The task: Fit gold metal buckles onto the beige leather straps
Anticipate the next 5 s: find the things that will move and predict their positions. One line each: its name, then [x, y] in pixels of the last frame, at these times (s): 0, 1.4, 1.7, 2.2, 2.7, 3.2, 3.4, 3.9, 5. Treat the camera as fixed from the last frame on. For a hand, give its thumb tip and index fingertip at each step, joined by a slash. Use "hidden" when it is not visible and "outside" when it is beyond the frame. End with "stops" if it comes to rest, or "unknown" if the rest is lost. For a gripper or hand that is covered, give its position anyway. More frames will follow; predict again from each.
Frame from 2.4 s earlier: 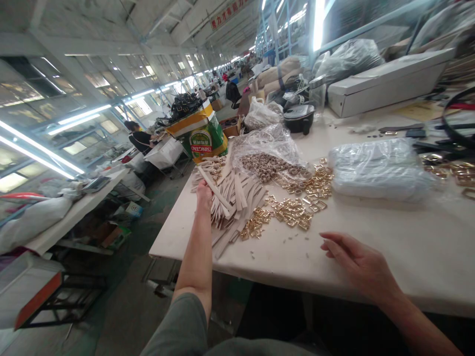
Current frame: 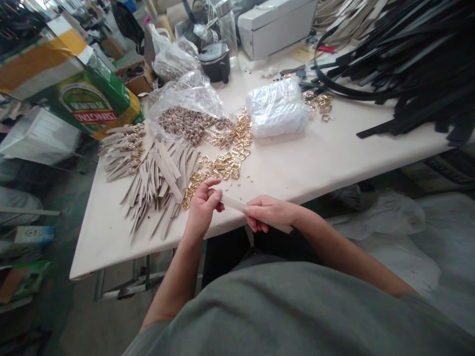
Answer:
beige leather strap: [251, 211] [253, 197] [255, 202] [254, 203] [262, 206] [294, 190] [294, 191] [293, 191] [269, 206]
small beige keeper loop: hidden hidden hidden hidden hidden hidden hidden [217, 138] [239, 185]
left hand: [222, 190]/[220, 182] [218, 200]/[219, 195] [229, 202]/[228, 198] [230, 197]/[227, 186] [239, 197]/[232, 180] [218, 158]/[220, 159] [223, 145]/[224, 145] [222, 144]/[223, 146] [240, 189]/[235, 185]
right hand: [240, 213]/[254, 226] [247, 200]/[244, 196] [244, 201]/[245, 201] [243, 199]/[240, 191] [245, 201]/[247, 204] [259, 181]/[263, 187] [258, 183]/[262, 188] [258, 183]/[262, 189] [244, 188]/[250, 195]

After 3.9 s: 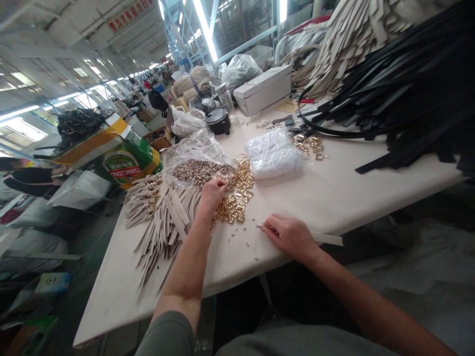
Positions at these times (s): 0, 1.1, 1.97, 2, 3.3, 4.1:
beige leather strap: [301, 234] [273, 257] [276, 260] [275, 260] [274, 230] [275, 227]
small beige keeper loop: [221, 182] [241, 232] [252, 242] [253, 243] hidden hidden
left hand: [226, 187]/[227, 188] [243, 238]/[238, 232] [252, 250]/[248, 242] [254, 251]/[250, 243] [250, 219]/[246, 212] [236, 203]/[239, 205]
right hand: [263, 226]/[268, 232] [245, 238]/[253, 243] [250, 238]/[244, 235] [251, 236]/[243, 232] [260, 223]/[267, 236] [262, 220]/[265, 231]

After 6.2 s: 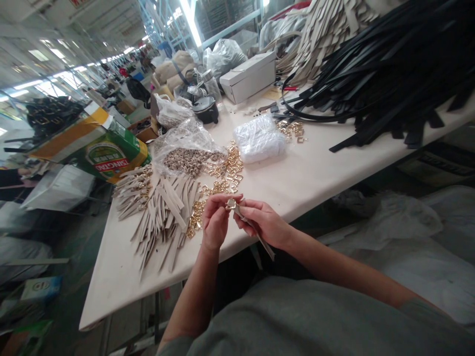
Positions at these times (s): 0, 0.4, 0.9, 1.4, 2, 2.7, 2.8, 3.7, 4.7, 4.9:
beige leather strap: [254, 229] [251, 212] [244, 216] [244, 215] [245, 214] [247, 212] [246, 212] [250, 214] [237, 179] [237, 173]
gold metal buckle: [231, 204] [239, 204] [226, 210] [229, 212] [239, 213] [240, 210] [240, 210] [239, 211] [242, 198] [243, 193]
left hand: [224, 206]/[228, 199] [238, 206]/[237, 198] [227, 207]/[225, 205] [228, 209]/[228, 205] [238, 213]/[234, 206] [240, 214]/[237, 213] [238, 211]/[236, 211] [244, 217]/[240, 210] [243, 199]/[241, 201] [247, 197]/[245, 201]
right hand: [236, 206]/[238, 218] [242, 206]/[240, 210] [243, 216]/[244, 224] [243, 214]/[243, 220] [241, 215]/[243, 221] [242, 215]/[252, 222] [242, 214]/[249, 220] [244, 214]/[253, 221] [239, 200]/[236, 198] [242, 191]/[238, 194]

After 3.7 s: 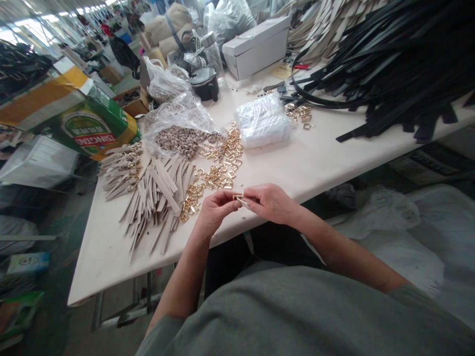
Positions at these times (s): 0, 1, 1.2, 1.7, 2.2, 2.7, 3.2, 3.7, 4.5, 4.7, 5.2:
beige leather strap: [249, 201] [237, 163] [238, 156] [247, 150] [246, 152] [227, 156] [229, 156] [225, 159] [225, 161] [224, 162] [218, 171]
small beige keeper loop: hidden [239, 168] [241, 164] [252, 165] [252, 167] [233, 169] [235, 169] [231, 169] hidden hidden hidden
gold metal buckle: [237, 198] [241, 184] [243, 179] hidden hidden hidden hidden hidden hidden hidden hidden
gold metal ring: hidden hidden hidden hidden [219, 159] [228, 176] [226, 178] [227, 177] [237, 182] stops
left hand: [243, 204]/[239, 196] [242, 185]/[240, 187] [248, 183]/[244, 187] [220, 157]/[218, 157] [222, 162]/[223, 160] [232, 178]/[227, 174] [230, 175]/[228, 173] [229, 175]/[224, 175] [239, 184]/[236, 181] [239, 184]/[236, 181] [230, 176]/[233, 174]
right hand: [242, 201]/[252, 208] [238, 186]/[235, 183] [243, 177]/[238, 180] [250, 171]/[251, 177] [250, 173]/[253, 179] [231, 177]/[237, 184] [232, 176]/[236, 183] [231, 180]/[237, 186] [238, 187]/[236, 188] [235, 182]/[237, 185] [240, 182]/[239, 189]

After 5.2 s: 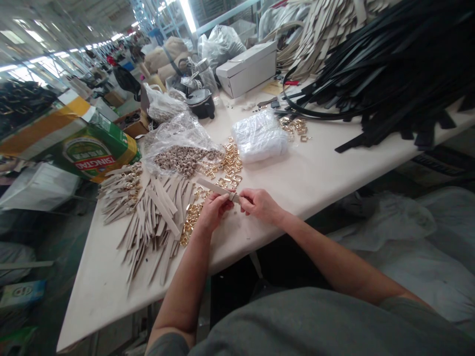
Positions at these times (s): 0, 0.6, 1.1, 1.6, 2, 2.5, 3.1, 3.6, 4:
beige leather strap: [218, 190] [223, 190] [139, 201] [112, 192] [112, 192] hidden hidden hidden hidden
gold metal ring: [235, 199] [242, 196] [171, 196] hidden hidden hidden hidden hidden hidden
beige leather strap: hidden hidden hidden hidden [145, 194] [227, 215] [230, 209] [253, 198] [252, 218]
left hand: [231, 195]/[233, 192] [240, 195]/[241, 190] [156, 195]/[161, 195] [147, 193]/[142, 197] [141, 190]/[141, 192] [211, 205]/[207, 203] [213, 209]/[213, 208] [246, 226]/[245, 227] [242, 232]/[243, 230]
right hand: [241, 200]/[240, 207] [241, 195]/[242, 202] [239, 194]/[240, 191] [238, 198]/[237, 197] [238, 198]/[237, 198] [233, 219]/[232, 208] [239, 212]/[234, 210] [266, 178]/[261, 172] [243, 226]/[237, 219]

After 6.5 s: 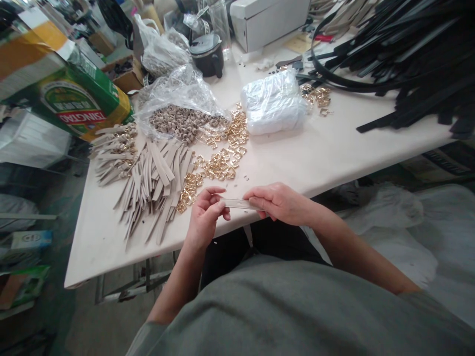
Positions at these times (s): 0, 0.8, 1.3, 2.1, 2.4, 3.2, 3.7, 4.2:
beige leather strap: [252, 206] [253, 206] [254, 205] [275, 198] [276, 197] [299, 188] [299, 190] [279, 191]
small beige keeper loop: hidden hidden hidden hidden hidden [186, 126] [196, 144] [213, 174]
left hand: [224, 201]/[222, 193] [225, 203]/[223, 191] [226, 202]/[224, 192] [238, 197]/[234, 198] [243, 193]/[239, 188] [187, 134]/[189, 123] [200, 145]/[199, 142] [215, 171]/[211, 163]
right hand: [250, 200]/[243, 206] [253, 199]/[243, 204] [251, 209]/[244, 205] [243, 199]/[240, 195] [247, 192]/[247, 195] [260, 175]/[262, 180] [260, 176]/[261, 179] [248, 178]/[250, 181]

